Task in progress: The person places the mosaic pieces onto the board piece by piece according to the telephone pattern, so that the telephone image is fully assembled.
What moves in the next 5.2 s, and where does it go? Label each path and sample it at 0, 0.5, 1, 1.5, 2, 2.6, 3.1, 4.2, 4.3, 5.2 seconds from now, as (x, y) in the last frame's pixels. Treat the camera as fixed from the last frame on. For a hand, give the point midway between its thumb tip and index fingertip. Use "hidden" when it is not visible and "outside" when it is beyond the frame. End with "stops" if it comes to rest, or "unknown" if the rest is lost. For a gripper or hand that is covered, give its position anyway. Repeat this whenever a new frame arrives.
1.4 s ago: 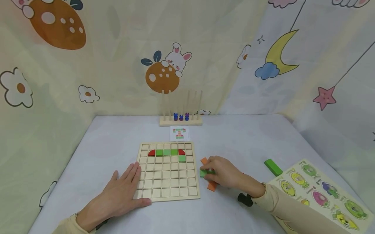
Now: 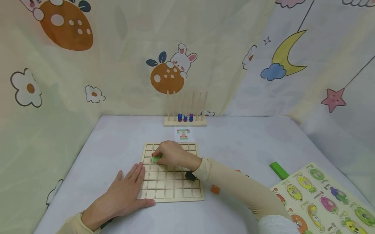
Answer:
orange square tile: (208, 163) (208, 163) (208, 163) (208, 163) (208, 163) (208, 163) (209, 164) (171, 159) stops
right hand: (154, 161) (154, 162) (154, 163) (169, 157) (211, 163) (208, 165) (209, 165) (170, 161) stops

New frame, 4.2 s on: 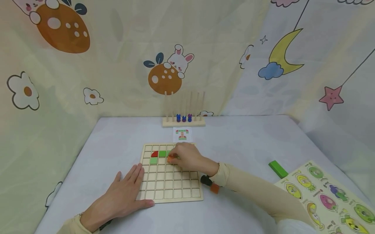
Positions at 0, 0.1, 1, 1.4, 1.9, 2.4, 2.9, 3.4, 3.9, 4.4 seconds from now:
orange square tile: hidden hidden hidden hidden hidden (237, 172) (237, 174) (236, 173) (212, 165) (174, 162)
right hand: (169, 161) (168, 162) (168, 162) (174, 161) (209, 161) (234, 172) (237, 175) (236, 175) (212, 166) (173, 165)

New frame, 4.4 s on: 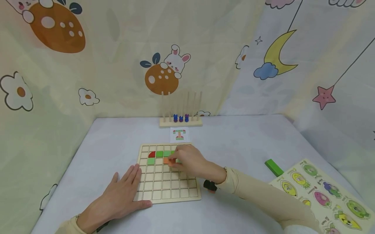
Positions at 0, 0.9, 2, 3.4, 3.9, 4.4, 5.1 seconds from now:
orange square tile: (172, 162) (166, 169) stops
orange square tile: (212, 188) (212, 188) (212, 188) (211, 188) (196, 178) (168, 176) (167, 176)
right hand: (170, 166) (165, 170) (204, 168) (211, 191) (195, 179) (166, 177) (165, 178)

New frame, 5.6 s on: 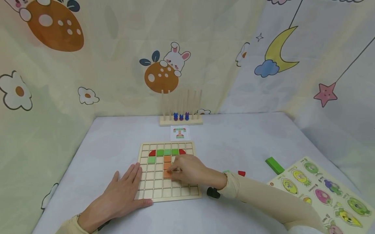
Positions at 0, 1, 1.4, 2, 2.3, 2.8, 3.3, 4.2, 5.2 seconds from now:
red quarter-circle tile: hidden hidden hidden (219, 177) (220, 178) (219, 180) (215, 180) (172, 173) (159, 175)
right hand: (170, 176) (216, 176) (213, 175) (218, 179) (220, 181) (219, 182) (217, 184) (172, 177) (158, 179)

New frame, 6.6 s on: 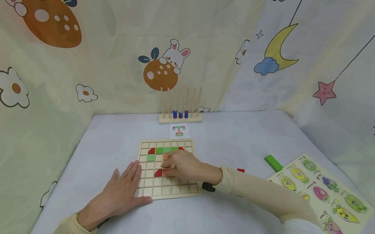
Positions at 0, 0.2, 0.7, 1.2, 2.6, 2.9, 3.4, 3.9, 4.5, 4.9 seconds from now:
red quarter-circle tile: (241, 170) (241, 170) (241, 170) (241, 170) (235, 170) (229, 166) (190, 168) (175, 171) stops
right hand: (164, 172) (175, 171) (213, 167) (237, 171) (236, 173) (229, 170) (189, 171) (174, 174) stops

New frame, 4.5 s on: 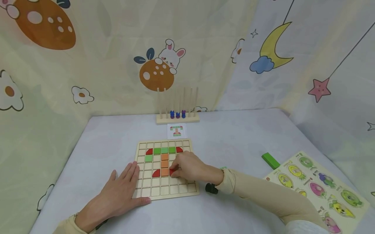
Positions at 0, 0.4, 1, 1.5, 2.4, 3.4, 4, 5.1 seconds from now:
green square tile: (205, 170) (205, 170) (205, 170) (205, 170) (205, 169) (165, 175) (156, 182) (156, 183)
right hand: (171, 174) (171, 174) (181, 169) (209, 169) (205, 171) (166, 178) (155, 185) (155, 185)

